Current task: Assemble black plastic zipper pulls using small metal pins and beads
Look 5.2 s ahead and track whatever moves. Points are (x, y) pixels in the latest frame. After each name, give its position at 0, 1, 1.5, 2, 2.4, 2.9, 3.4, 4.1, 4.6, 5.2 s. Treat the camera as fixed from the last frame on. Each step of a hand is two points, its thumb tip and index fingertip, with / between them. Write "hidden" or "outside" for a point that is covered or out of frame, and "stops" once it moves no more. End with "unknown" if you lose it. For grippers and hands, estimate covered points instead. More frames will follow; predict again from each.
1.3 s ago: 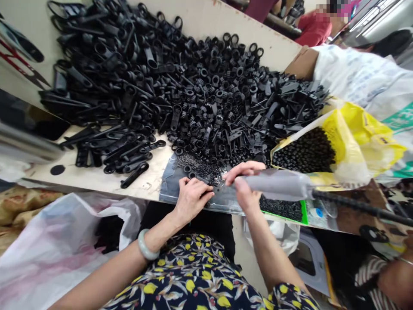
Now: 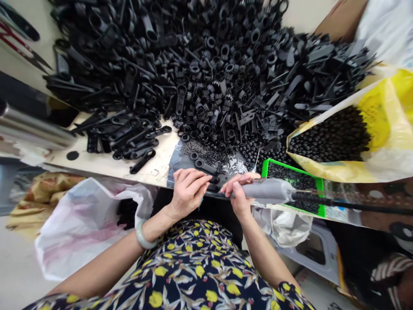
grey electric screwdriver: (266, 191) (295, 195) (302, 197) (298, 196) (305, 196) (299, 195) (293, 193) (294, 191) (295, 191) (297, 193)
left hand: (206, 181)/(212, 178) (235, 150)/(232, 154) (238, 151)/(234, 154) unknown
right hand: (235, 182)/(245, 182) (259, 180)/(270, 181) (268, 182)/(277, 182) (268, 180)/(276, 181) (269, 181)/(279, 180) (257, 181)/(268, 180) (256, 180)/(265, 179) (253, 179)/(263, 177) stops

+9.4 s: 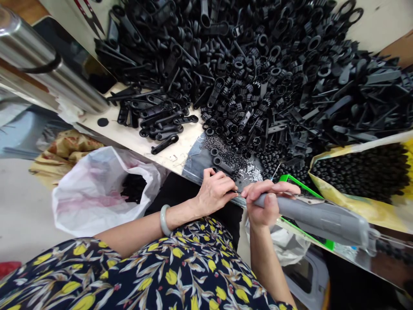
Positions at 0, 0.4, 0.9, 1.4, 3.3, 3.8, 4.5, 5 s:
grey electric screwdriver: (318, 216) (312, 219) (311, 221) (312, 226) (346, 233) (355, 271) (361, 247) (361, 247)
assembled black plastic pull: (227, 183) (226, 184) (227, 184) hidden (228, 182) (224, 186) (224, 184) (218, 182)
assembled black plastic pull: (225, 166) (225, 166) (225, 166) (225, 166) (225, 166) (225, 166) (225, 166) (219, 173)
left hand: (239, 193)/(234, 192) (238, 191)/(233, 193) (238, 191)/(233, 194) (239, 191)/(234, 193) (239, 193)/(235, 190) (228, 191)/(228, 163) (224, 189)/(223, 174) (219, 153)/(218, 153)
right hand: (269, 193)/(278, 191) (262, 195)/(272, 193) (259, 195)/(270, 191) (258, 195)/(268, 193) (280, 200)/(293, 197) (315, 242)/(337, 231) (240, 193)/(250, 178) (233, 171)/(231, 173)

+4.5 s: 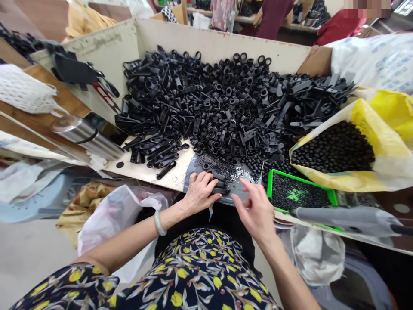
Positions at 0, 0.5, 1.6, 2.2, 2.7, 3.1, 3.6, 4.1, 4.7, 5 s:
assembled black plastic pull: (219, 191) (214, 190) (135, 214) hidden hidden hidden hidden hidden hidden hidden
assembled black plastic pull: (219, 183) (215, 183) (135, 223) hidden hidden hidden hidden hidden hidden hidden
black plastic ring-ended piece: (181, 147) (181, 147) (186, 140) (182, 148) (188, 149) (190, 156) (193, 165) (213, 191) (210, 182) (209, 185)
flat black plastic lever piece: hidden hidden hidden hidden hidden (241, 146) (243, 162) (222, 176) (218, 189) (213, 189)
left hand: (220, 195)/(217, 183) (210, 166)/(209, 167) (187, 141)/(191, 138) (182, 148)/(180, 149) (182, 147)/(184, 150) (189, 167)/(191, 160) (185, 165)/(188, 162) (215, 186)/(220, 183) (214, 180)/(213, 174) (207, 180)/(212, 173)
right hand: (231, 192)/(236, 178) (224, 177)/(224, 180) (137, 218)/(138, 214) (247, 142)/(249, 140) (242, 143)/(243, 143) (238, 142)/(242, 140) (241, 166)/(245, 163) (221, 184)/(221, 180) (218, 194)/(221, 180) (212, 195)/(217, 185)

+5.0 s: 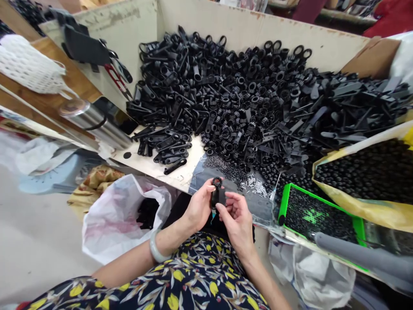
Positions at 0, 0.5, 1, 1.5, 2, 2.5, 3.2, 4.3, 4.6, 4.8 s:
black plastic ring-ended piece: (216, 189) (216, 186) (220, 184) (220, 184) (223, 187) (222, 186) (218, 185) (226, 192) stops
left hand: (215, 186)/(222, 179) (221, 188)/(222, 180) (224, 187)/(226, 180) (225, 185)/(226, 183) (224, 190)/(226, 181) (224, 191)/(224, 179) (221, 190)/(221, 182) (227, 203)/(230, 205) (224, 202)/(228, 202) (225, 203)/(229, 200)
right hand: (220, 205)/(226, 193) (221, 203)/(221, 192) (222, 201)/(223, 191) (221, 200)/(228, 199) (227, 191)/(229, 181) (229, 193)/(233, 180) (218, 198)/(214, 192) (217, 197)/(214, 186) stops

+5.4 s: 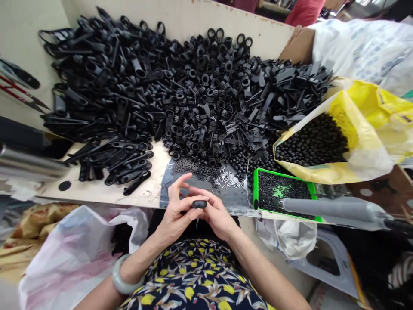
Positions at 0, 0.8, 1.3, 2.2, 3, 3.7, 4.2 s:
black plastic ring-ended piece: (199, 204) (203, 191) (210, 195) (202, 198) stops
flat black plastic lever piece: (201, 201) (213, 196) (218, 197) (207, 197) hidden hidden hidden
left hand: (199, 207)/(204, 202) (231, 160)/(227, 167) (234, 160)/(234, 164) (209, 198)/(209, 187) (210, 198)/(213, 201) stops
right hand: (196, 200)/(187, 191) (209, 201)/(210, 195) (222, 201)/(219, 194) (218, 198)/(216, 190) (216, 193)/(214, 192) (216, 198)/(211, 199) (210, 201)/(213, 190)

